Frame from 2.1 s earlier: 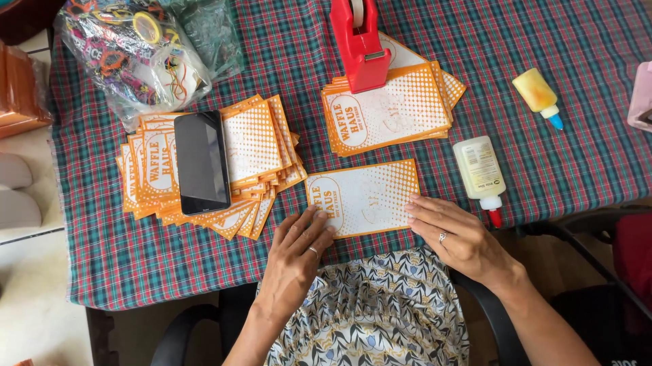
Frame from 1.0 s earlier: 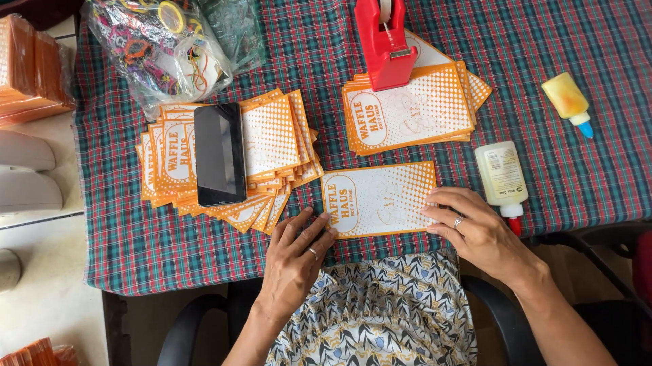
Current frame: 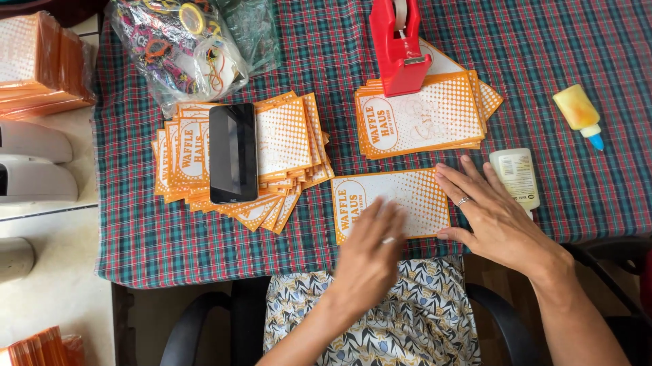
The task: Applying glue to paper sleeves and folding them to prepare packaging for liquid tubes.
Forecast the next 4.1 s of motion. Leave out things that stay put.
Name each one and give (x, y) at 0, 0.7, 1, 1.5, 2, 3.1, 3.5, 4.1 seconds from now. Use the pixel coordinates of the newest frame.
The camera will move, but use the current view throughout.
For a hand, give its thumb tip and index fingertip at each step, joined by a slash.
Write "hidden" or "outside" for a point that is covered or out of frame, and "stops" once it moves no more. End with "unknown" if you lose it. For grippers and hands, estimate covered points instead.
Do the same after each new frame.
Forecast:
black smartphone: (233, 154) (233, 154) (233, 154) (237, 150) (143, 150) (238, 149) stops
orange and white paper sleeve: (391, 205) (390, 207) (389, 219) (428, 145) (251, 146) (272, 137) stops
orange and white paper sleeve: (420, 115) (420, 115) (420, 115) (420, 115) (420, 115) (421, 118) (394, 208) (392, 206)
left hand: (391, 233)/(401, 221) (413, 250)/(351, 179) (380, 249)/(335, 196) (267, 179)/(204, 152) (155, 195)/(123, 190) (276, 186)/(255, 177) (346, 208)/(343, 195) (389, 242)/(389, 231)
right hand: (440, 238)/(436, 172) (432, 244)/(437, 175) (410, 265)/(398, 219) (469, 177)/(461, 147) (265, 200)/(259, 143) (437, 145)/(421, 146) (404, 245)/(400, 225) (474, 216)/(461, 202)

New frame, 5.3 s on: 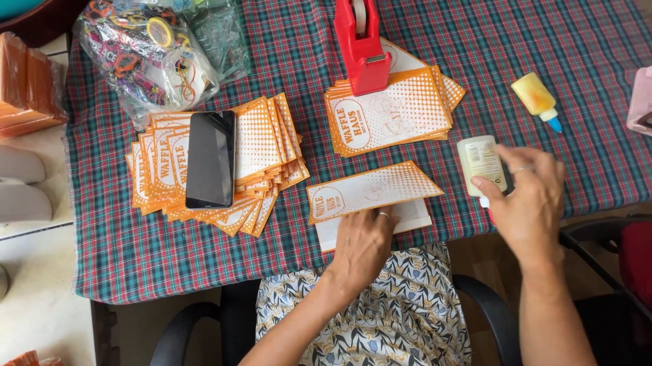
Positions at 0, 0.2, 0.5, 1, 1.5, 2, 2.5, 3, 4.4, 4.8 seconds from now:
glue bottle with red tip: (483, 171) (484, 171) (500, 166) (469, 172) (474, 181) (464, 154) (496, 196) (441, 218) (478, 176) (478, 176)
left hand: (392, 214)/(383, 219) (400, 208)/(387, 217) (406, 205)/(390, 165) (405, 212)/(391, 163) (405, 212)/(389, 164) (405, 212)/(389, 163) (408, 208)/(390, 164) (387, 195)/(385, 186) (329, 251)/(344, 238) (330, 249)/(341, 234)
right hand: (472, 180)/(494, 151) (475, 184)/(501, 150) (484, 178)/(499, 159) (454, 181)/(478, 161) (456, 189)/(483, 170) (447, 163)/(470, 145) (482, 211)/(502, 192) (431, 232)/(447, 214) (422, 229)/(415, 220) (421, 228)/(414, 219)

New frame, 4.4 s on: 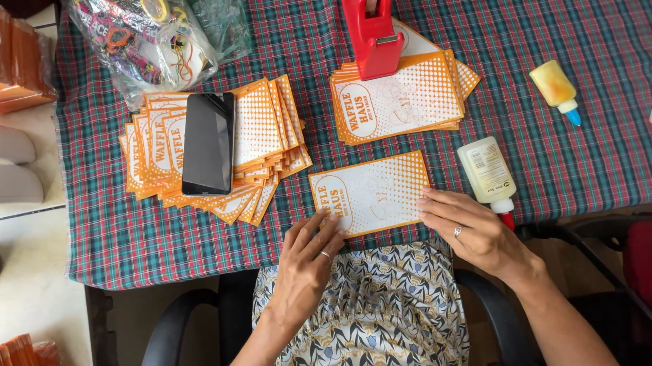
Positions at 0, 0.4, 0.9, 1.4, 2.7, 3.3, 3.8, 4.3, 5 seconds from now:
black smartphone: (208, 143) (208, 143) (208, 143) (208, 143) (163, 146) (211, 153) (202, 151) stops
orange and white paper sleeve: (371, 194) (370, 193) (372, 193) (369, 194) (263, 98) (241, 126) stops
orange and white paper sleeve: (398, 98) (398, 98) (398, 98) (398, 98) (398, 98) (398, 98) (397, 96) (371, 187) (366, 196)
left hand: (329, 243)/(345, 230) (330, 241)/(342, 226) (336, 239)/(340, 227) (366, 195)/(367, 164) (173, 170)/(133, 161) (240, 180)/(187, 155) (267, 171)/(245, 153) (329, 191)/(330, 176) (364, 228)/(364, 221)
right hand: (426, 223)/(420, 214) (425, 222)/(418, 213) (429, 220)/(414, 156) (424, 220)/(409, 155) (306, 128)/(271, 110) (401, 144)/(375, 104) (401, 118)/(387, 113) (376, 215)/(362, 215) (456, 198)/(445, 187)

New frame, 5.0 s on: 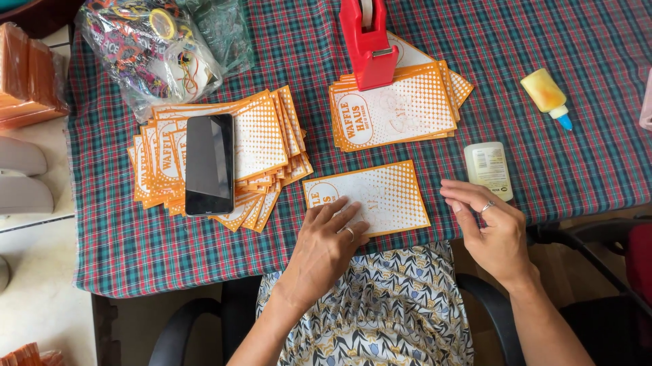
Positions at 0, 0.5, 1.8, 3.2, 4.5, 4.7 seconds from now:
glue bottle with red tip: (489, 174) (489, 174) (469, 178) (441, 213) (476, 177) (476, 177)
orange and white paper sleeve: (367, 201) (365, 197) (362, 186) (365, 191) (363, 199) (362, 199)
left hand: (366, 233)/(365, 226) (375, 225)/(379, 210) (398, 206)/(384, 163) (385, 187)/(377, 192) (334, 247)/(343, 233) (336, 246)/(343, 230)
right hand: (455, 202)/(444, 191) (431, 218)/(398, 201) (453, 188)/(473, 173) (429, 230)/(444, 211) (429, 224)/(427, 216) (417, 229)/(409, 218)

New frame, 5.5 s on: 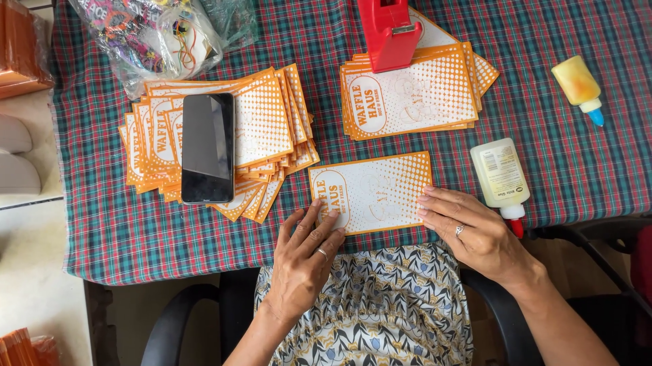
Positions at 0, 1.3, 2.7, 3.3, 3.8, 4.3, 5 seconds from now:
black smartphone: (208, 148) (208, 148) (94, 136) (208, 142) (206, 140) (208, 145) (208, 145)
orange and white paper sleeve: (371, 193) (372, 194) (234, 125) (246, 119) stops
orange and white paper sleeve: (409, 94) (409, 94) (409, 94) (409, 94) (413, 88) (386, 194) (388, 193)
left hand: (339, 240)/(343, 233) (336, 203)/(348, 166) (142, 180)/(89, 170) (257, 167)/(204, 149) (255, 168)/(222, 154) (357, 213)/(359, 197) (375, 222)/(376, 210)
right hand: (426, 225)/(419, 213) (428, 226)/(416, 157) (260, 163)/(233, 134) (408, 132)/(395, 118) (412, 117)/(400, 119) (402, 212)/(398, 197) (483, 207)/(478, 194)

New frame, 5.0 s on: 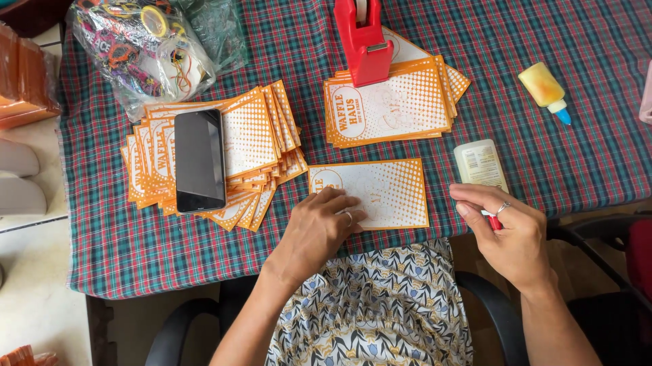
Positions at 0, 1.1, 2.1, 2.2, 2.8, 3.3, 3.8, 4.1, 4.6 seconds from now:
glue bottle with red tip: (482, 171) (481, 178) (477, 171) (473, 162) (490, 211) (455, 223) (368, 233) (479, 196) (482, 171)
left hand: (363, 226)/(363, 215) (368, 222)/(385, 214) (405, 211)/(398, 174) (405, 212)/(397, 172) (404, 209)/(397, 170) (393, 198)/(401, 180) (369, 157)/(388, 179) (379, 222)/(387, 218) (330, 245)/(344, 235)
right hand: (460, 205)/(455, 193) (473, 191)/(501, 148) (467, 179)/(490, 165) (462, 169)/(486, 158) (482, 222)/(502, 208) (450, 235)/(465, 217) (365, 243)/(372, 222) (480, 206)/(508, 162) (474, 181)/(484, 170)

